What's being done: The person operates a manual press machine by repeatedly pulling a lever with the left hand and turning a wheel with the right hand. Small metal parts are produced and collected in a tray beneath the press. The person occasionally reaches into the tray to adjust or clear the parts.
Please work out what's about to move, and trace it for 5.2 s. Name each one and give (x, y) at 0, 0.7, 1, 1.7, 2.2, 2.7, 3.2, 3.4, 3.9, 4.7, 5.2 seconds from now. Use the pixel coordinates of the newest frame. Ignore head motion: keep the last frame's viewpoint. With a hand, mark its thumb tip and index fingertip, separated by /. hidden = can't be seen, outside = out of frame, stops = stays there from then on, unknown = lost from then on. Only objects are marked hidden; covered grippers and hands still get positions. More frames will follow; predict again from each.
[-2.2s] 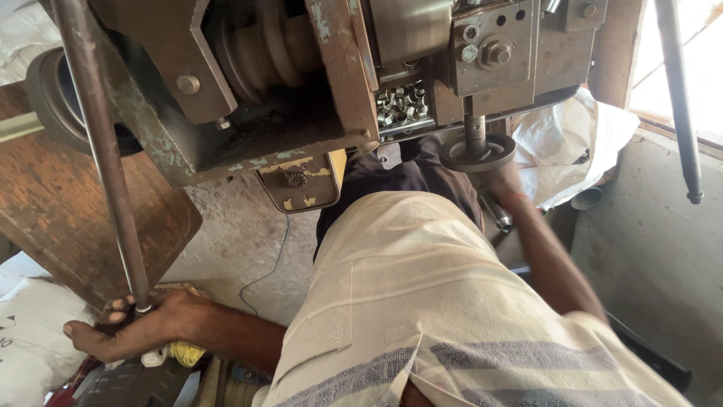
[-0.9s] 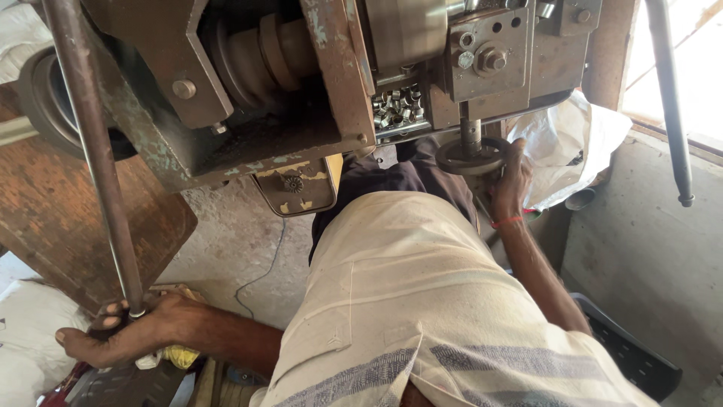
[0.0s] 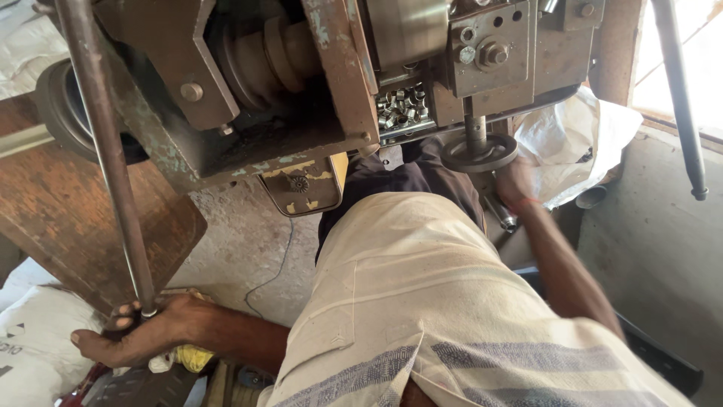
long steel lever: (110, 155) (96, 144) (98, 143) (103, 149) (112, 150) (103, 157) (111, 153) (104, 151) (104, 153) (103, 150) (114, 152)
left hand: (80, 343)/(75, 326) (82, 335)/(76, 325) (67, 337)/(69, 324) (73, 339)/(71, 322) (80, 334)/(82, 323) (81, 344)/(73, 328) (79, 342)/(70, 328) (73, 341)/(72, 325) (75, 341)/(65, 325) (78, 343)/(66, 326) (95, 333)/(95, 317)
right hand: (482, 160)/(481, 155) (431, 167)/(433, 167) (486, 161)/(477, 150) (534, 134)/(498, 146) (472, 161)/(459, 175) (453, 181)/(449, 179) (454, 172)/(448, 171) (481, 157)/(476, 152) (535, 141)/(499, 145) (482, 157)/(474, 155) (467, 162)/(466, 150)

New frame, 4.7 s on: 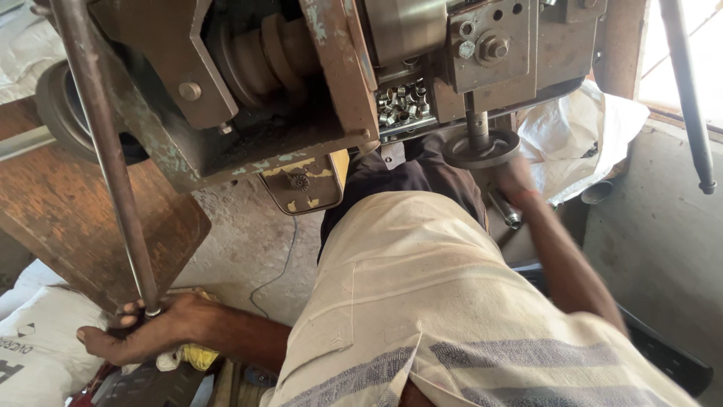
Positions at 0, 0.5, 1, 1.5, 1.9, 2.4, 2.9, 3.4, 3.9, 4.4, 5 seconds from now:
left hand: (90, 343)/(78, 327) (106, 333)/(106, 318) (99, 325)/(105, 315) (87, 340)/(90, 325) (88, 342)/(75, 327) (90, 339)/(80, 327) (91, 340)/(80, 326) (91, 338)/(81, 321) (103, 336)/(123, 323) (93, 341)/(82, 326) (88, 341)/(80, 325)
right hand: (488, 153)/(479, 151) (473, 158)/(472, 147) (459, 171)/(453, 168) (454, 176)/(451, 167) (459, 166)/(459, 166) (536, 134)/(499, 141) (543, 126)/(498, 137) (449, 163)/(445, 166) (473, 161)/(468, 158) (491, 151)/(482, 140) (542, 131)/(501, 139)

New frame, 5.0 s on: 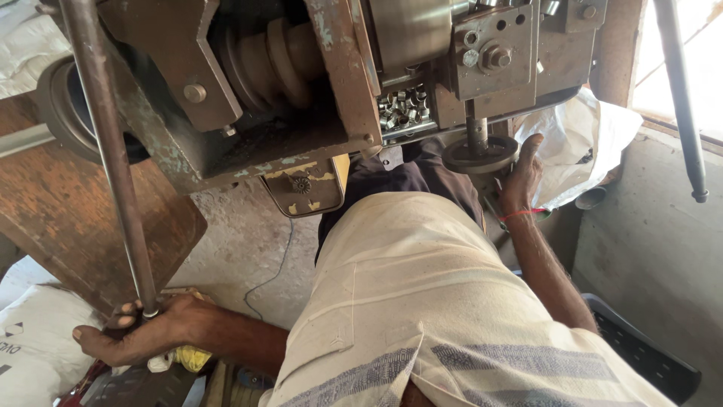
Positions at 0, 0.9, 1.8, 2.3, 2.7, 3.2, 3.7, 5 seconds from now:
long steel lever: (113, 155) (116, 157) (119, 158) (118, 158) (124, 158) (118, 154) (125, 155) (133, 156)
left hand: (83, 341)/(74, 325) (84, 342)/(78, 325) (82, 338)/(78, 324) (90, 340)/(75, 327) (91, 336)/(84, 320) (87, 333)/(98, 318) (87, 335)/(82, 321) (97, 331)/(86, 317)
right hand: (539, 139)/(499, 145) (483, 175)/(467, 177) (453, 177)/(452, 163) (540, 139)/(498, 145) (470, 165)/(456, 178) (466, 188)/(456, 173) (476, 173)/(470, 160) (469, 161)/(460, 176)

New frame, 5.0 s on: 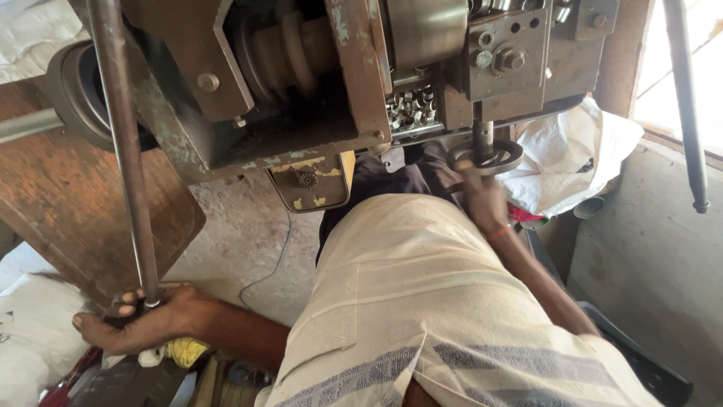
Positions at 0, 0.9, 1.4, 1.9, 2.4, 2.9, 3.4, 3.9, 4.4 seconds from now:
left hand: (85, 328)/(74, 314) (87, 334)/(74, 322) (77, 334)/(66, 317) (81, 333)/(71, 314) (86, 331)/(75, 315) (112, 333)/(105, 309) (80, 329)/(71, 312) (82, 329)/(70, 313) (87, 330)/(75, 314)
right hand: (466, 164)/(457, 179) (451, 182)/(454, 177) (495, 160)/(474, 190) (545, 139)/(500, 152) (459, 168)/(461, 167) (481, 160)/(479, 153) (485, 158)/(480, 151) (547, 143)/(503, 147) (536, 146)/(502, 161)

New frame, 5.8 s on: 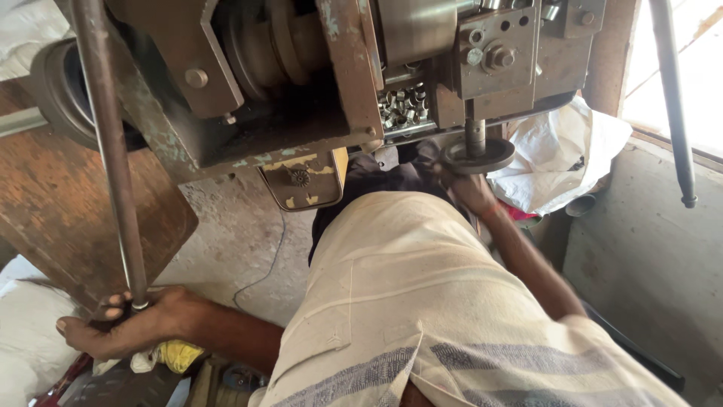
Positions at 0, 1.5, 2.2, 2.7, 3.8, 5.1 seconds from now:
left hand: (72, 331)/(55, 318) (79, 329)/(65, 314) (73, 334)/(59, 316) (72, 329)/(61, 314) (87, 332)/(69, 314) (74, 330)/(61, 316)
right hand: (457, 166)/(453, 166) (459, 186)/(449, 180) (478, 158)/(473, 148) (538, 141)/(497, 149) (470, 167)/(466, 170) (536, 134)/(493, 142)

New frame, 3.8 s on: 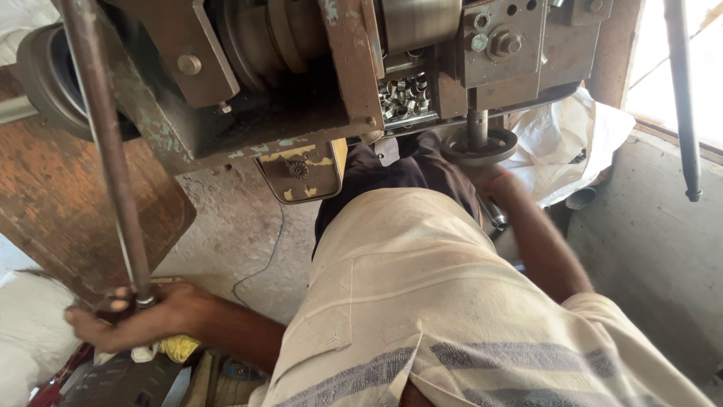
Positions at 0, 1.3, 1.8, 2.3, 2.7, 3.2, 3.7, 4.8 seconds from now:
left hand: (85, 333)/(67, 314) (71, 330)/(58, 316) (73, 328)/(61, 310) (91, 327)/(84, 302) (73, 334)/(59, 317) (69, 335)/(54, 319) (74, 335)/(56, 319) (73, 331)/(61, 315)
right hand: (470, 162)/(467, 166) (539, 129)/(494, 137) (448, 161)/(448, 164) (481, 162)/(477, 150) (483, 164)/(472, 156) (535, 141)/(498, 142) (534, 137)/(496, 149) (461, 179)/(456, 172)

